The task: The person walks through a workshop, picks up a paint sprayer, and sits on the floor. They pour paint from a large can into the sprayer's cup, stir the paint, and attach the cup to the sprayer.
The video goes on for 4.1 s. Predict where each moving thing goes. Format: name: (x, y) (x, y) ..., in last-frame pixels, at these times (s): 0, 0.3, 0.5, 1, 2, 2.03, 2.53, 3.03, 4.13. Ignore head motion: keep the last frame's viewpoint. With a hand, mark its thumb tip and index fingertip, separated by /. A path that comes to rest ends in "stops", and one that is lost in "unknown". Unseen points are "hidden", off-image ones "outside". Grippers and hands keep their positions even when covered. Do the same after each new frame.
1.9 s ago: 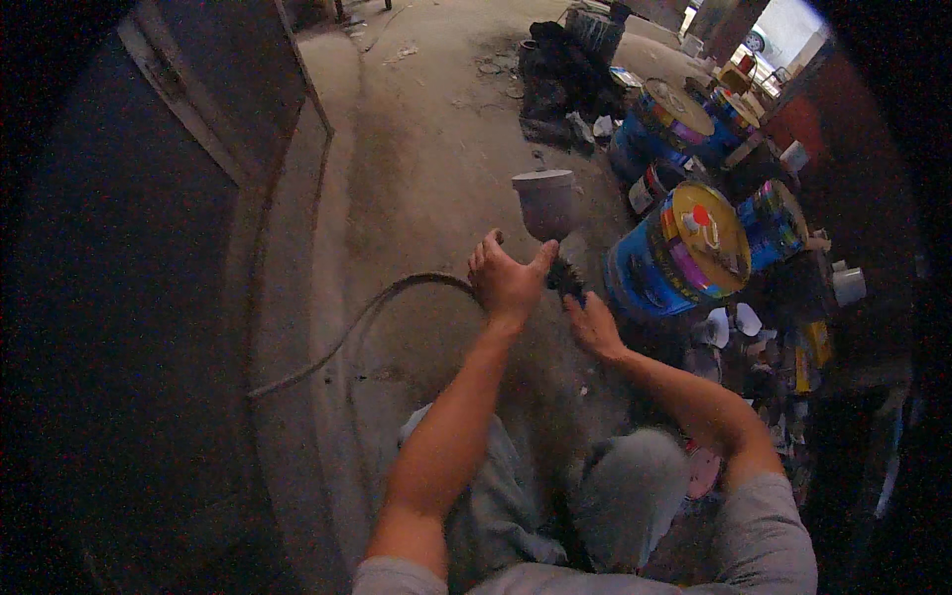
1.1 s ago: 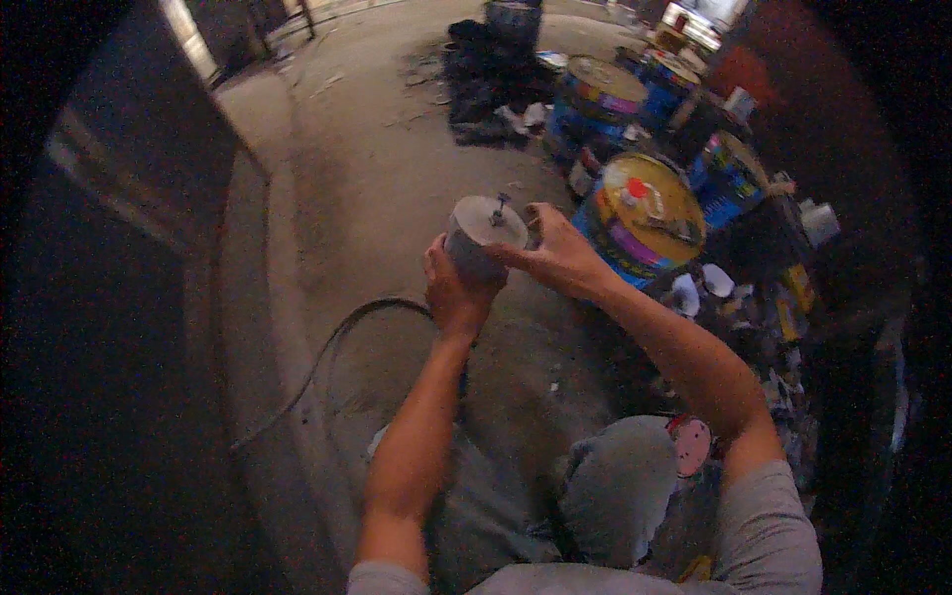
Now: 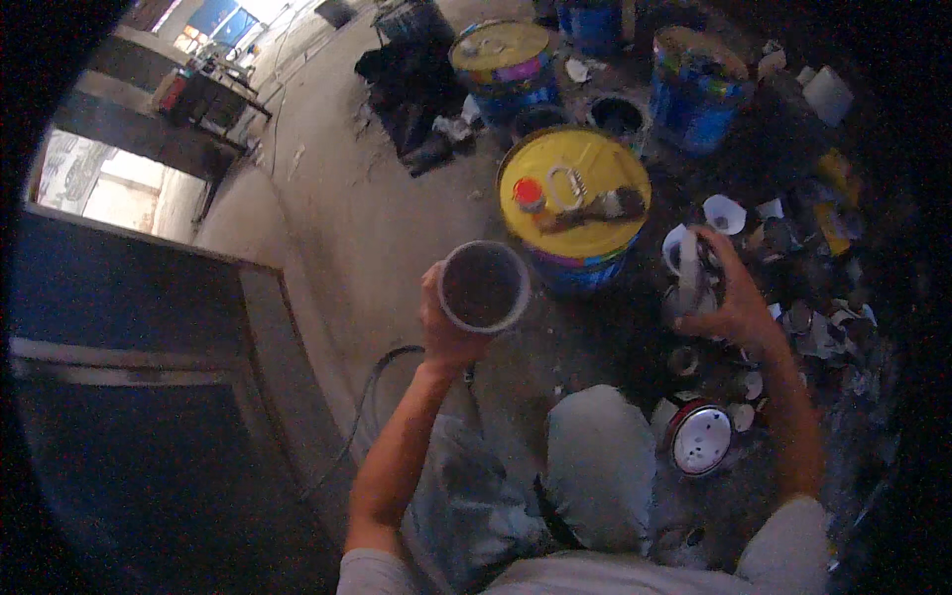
blue paint spray gun with grey cup: (476, 309) (439, 212) (444, 182) (489, 144) (462, 109) (454, 112) (372, 181) (329, 386) (444, 399)
grey plastic sprayer cup lid: (690, 274) (734, 296) (736, 291) (772, 360) (752, 411) (745, 415) (695, 423) stops
large blue can with yellow top: (574, 208) (574, 208) (574, 208) (574, 208) (574, 208) (574, 208) (574, 208) (574, 208) (536, 206)
wooden-handled paintbrush: (595, 210) (595, 210) (595, 210) (595, 210) (595, 210) (595, 210) (595, 210) (584, 189) (545, 190)
left hand: (500, 310)/(459, 266) (464, 205)/(416, 174) (469, 178)/(428, 150) (509, 151)/(478, 119) (485, 109)/(471, 88) (478, 107)/(462, 88) (390, 166)/(369, 156) (352, 380)/(312, 360) (464, 402)/(414, 388)
right hand: (682, 328)/(696, 232) (710, 322)/(735, 276) (712, 312)/(745, 273) (736, 359)/(791, 336) (741, 430)/(763, 410) (729, 436)/(759, 418) (688, 385)/(727, 350) (584, 194)/(587, 167) (528, 186)/(527, 185)

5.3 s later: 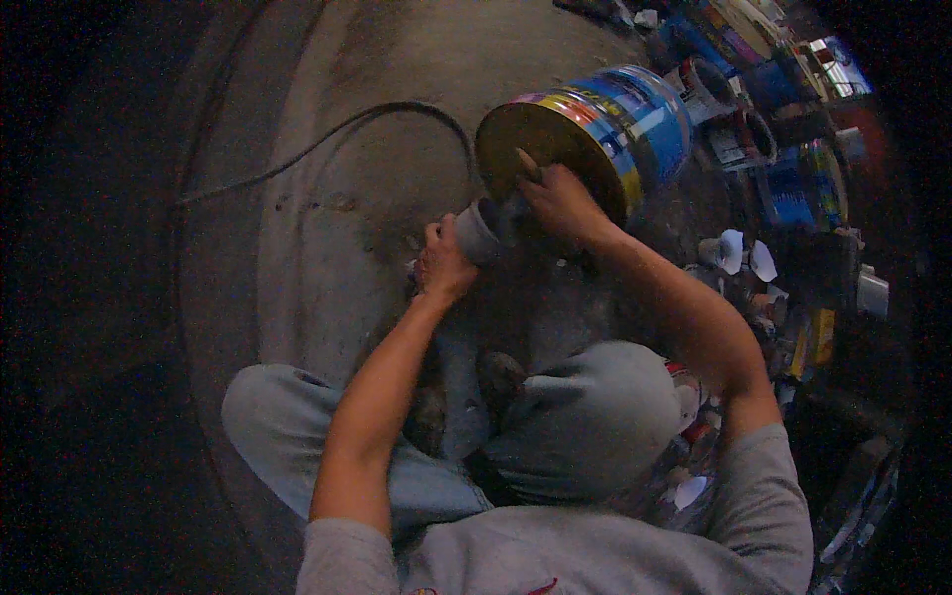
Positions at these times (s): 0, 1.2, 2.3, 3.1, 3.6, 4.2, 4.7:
blue paint spray gun with grey cup: (467, 245) (458, 236) (472, 208) (400, 281) (368, 310) (383, 304) (395, 320)
large blue can with yellow top: (585, 146) (590, 151) (625, 138) (686, 162) (700, 172) stops
wooden-handled paintbrush: (547, 186) (542, 175) (642, 136) (742, 173) (713, 134) (758, 139) (771, 181)
left hand: (469, 263)/(449, 216) (452, 252)/(434, 209) (483, 231)/(446, 173) (422, 284)/(373, 232) (415, 323)/(346, 269) (438, 320)/(356, 253) (403, 345)/(367, 255)
right hand: (514, 187)/(525, 194) (509, 171)/(521, 185) (613, 103)/(607, 133) (720, 121)/(716, 132) (670, 99)/(688, 95) (735, 109)/(738, 104) (723, 381)/(746, 355)

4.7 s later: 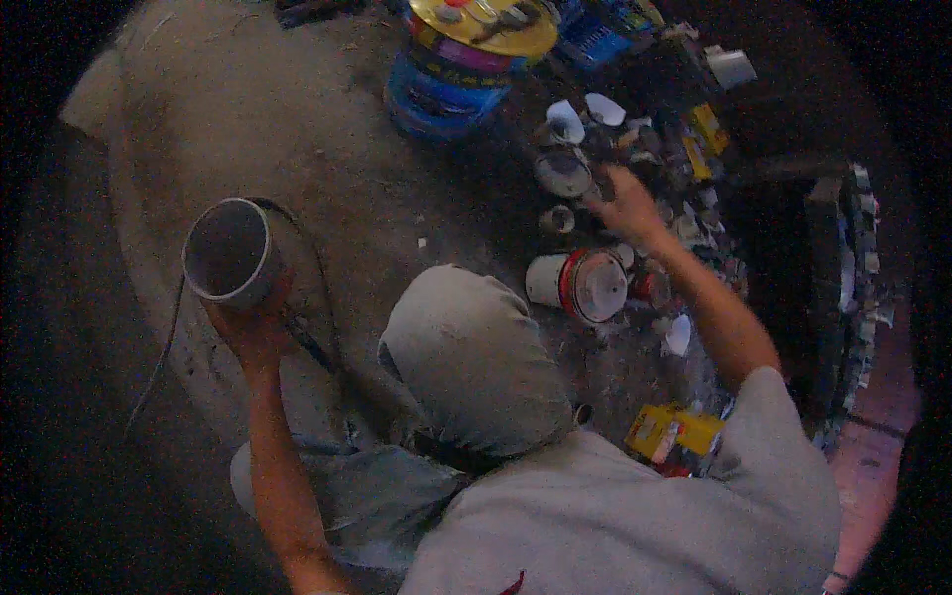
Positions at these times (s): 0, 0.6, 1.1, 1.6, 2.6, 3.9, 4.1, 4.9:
blue paint spray gun with grey cup: (250, 280) (321, 258) (336, 230) (353, 223) (334, 177) (359, 122) (379, 132) (294, 46)
grey plastic sprayer cup lid: (601, 286) (593, 269) (275, 244) (305, 240) (315, 143) (294, 105) (317, 116) outside
black air hose with metal coupler: (283, 211) (283, 211) (283, 211) (283, 211) (283, 211) (283, 211) (283, 211) (246, 489)
left hand: (253, 287)/(221, 253) (352, 267)/(288, 224) (359, 264)/(309, 203) (373, 253)/(323, 192) (362, 176)/(305, 157) (408, 511)/(419, 507) (392, 516)/(402, 511) (190, 490)/(192, 488)
right hand: (584, 196)/(594, 164) (580, 282)/(606, 235) (348, 258)/(264, 201) (386, 245)/(290, 198) (339, 136)/(331, 56) (379, 148)/(389, 147) (402, 155)/(408, 147) (300, 84)/(314, 86)

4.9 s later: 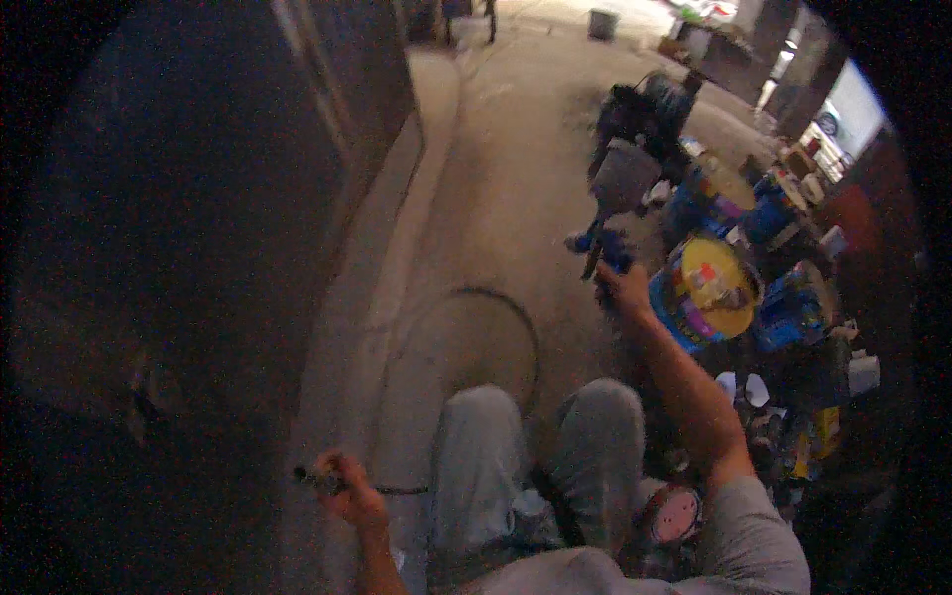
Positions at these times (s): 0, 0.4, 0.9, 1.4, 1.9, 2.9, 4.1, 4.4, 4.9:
blue paint spray gun with grey cup: (608, 235) (748, 233) (790, 299) (699, 371) (585, 567) outside (587, 584) (582, 584) outside
grey plastic sprayer cup lid: (637, 155) (807, 169) (877, 284) (817, 458) outside outside (688, 575) (679, 579) outside
black air hose with metal coupler: (372, 488) (500, 289) (600, 366) (529, 407) (473, 474) (502, 494) (494, 416) (493, 421) (467, 491)
left hand: (343, 460)/(341, 458) (629, 90)/(619, 137) (700, 228)/(704, 262) (561, 328)/(572, 344) (506, 460)/(515, 462) (488, 510)/(483, 500) (581, 571)/(594, 555) (576, 570)/(589, 554) (470, 547)/(452, 545)
right hand: (598, 268)/(604, 275) (711, 265)/(714, 267) (754, 295)/(756, 307) (679, 346)/(677, 358) (590, 517)/(584, 524) outside (558, 567)/outside (564, 556)/(551, 593) (463, 592)/(464, 594)

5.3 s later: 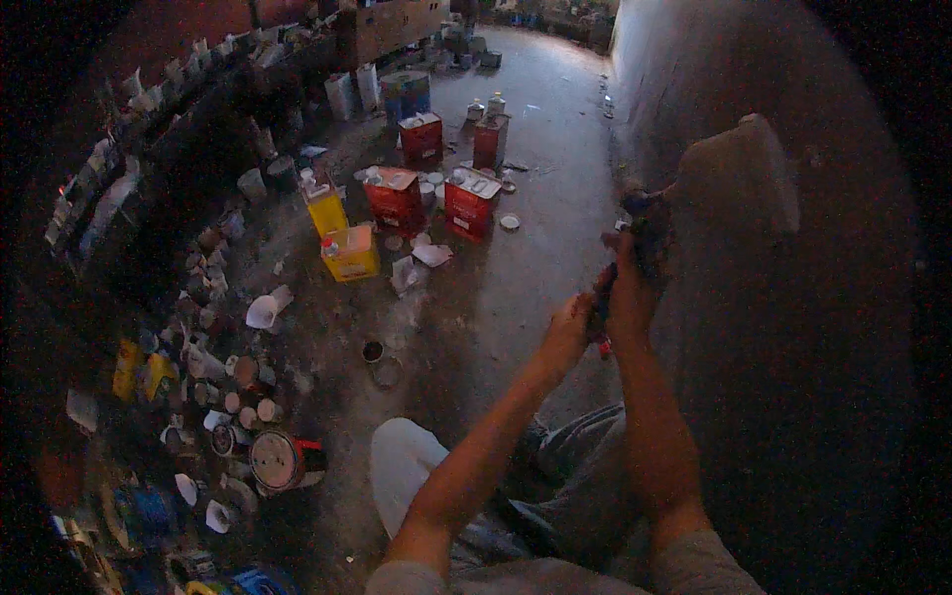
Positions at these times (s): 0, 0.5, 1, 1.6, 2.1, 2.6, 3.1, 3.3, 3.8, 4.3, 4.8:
blue paint spray gun with grey cup: (652, 216) (639, 218) (645, 220) (649, 211) (640, 216) (641, 212) (646, 212) (641, 212) (648, 212) (656, 194) (649, 186)
grey plastic sprayer cup lid: (773, 171) (740, 156) (749, 159) (764, 166) (744, 154) (749, 153) (762, 159) (756, 144) (777, 147) (771, 138) (752, 127)
black air hose with metal coupler: (580, 335) (572, 344) (579, 345) (576, 335) (577, 337) (580, 339) (589, 343) (582, 348) (562, 375) (559, 356) (554, 361)
left hand: (590, 293)/(601, 308) (576, 290)/(591, 311) (576, 297)/(590, 326) (579, 301)/(582, 318) (582, 290)/(592, 317) (584, 333)/(583, 345) (596, 337)/(585, 341) (590, 334)/(592, 345) (561, 359)/(570, 362) (561, 360)/(565, 343) (561, 353)/(557, 348)
right hand: (624, 237)/(608, 247) (614, 234)/(603, 250) (619, 232)/(610, 251) (615, 227)/(610, 239) (604, 237)/(601, 245) (627, 226)/(612, 227) (627, 230)/(613, 253) (619, 231)/(610, 257) (631, 229)/(620, 240) (638, 209)/(623, 225) (624, 201)/(615, 220)

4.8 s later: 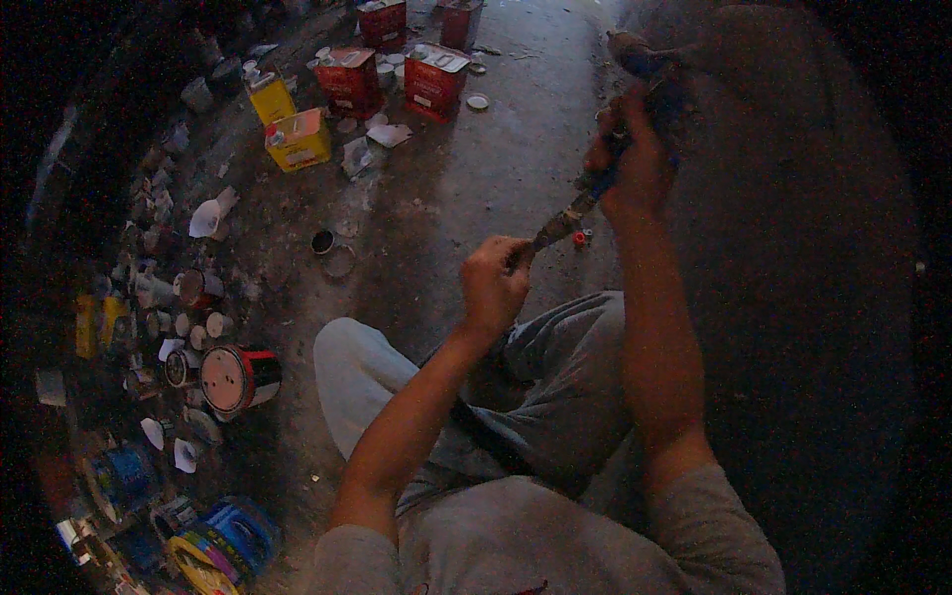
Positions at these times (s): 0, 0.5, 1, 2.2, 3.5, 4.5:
blue paint spray gun with grey cup: (663, 82) (660, 80) (639, 118) (637, 121) (643, 129) (630, 124)
grey plastic sprayer cup lid: (803, 67) (825, 85) (794, 113) (785, 96) (777, 106) (759, 99)
black air hose with metal coupler: (521, 259) (495, 268) (488, 314) (503, 313) (532, 306) (525, 302)
left hand: (530, 252)/(525, 245) (580, 290)/(570, 290) (454, 310)/(447, 315) (441, 315)/(431, 320) (487, 236)/(484, 257) (468, 224)/(480, 238)
right hand: (629, 90)/(614, 110) (627, 89)/(608, 107) (601, 139)/(589, 148) (598, 139)/(586, 145) (610, 135)/(598, 156) (595, 125)/(584, 139)

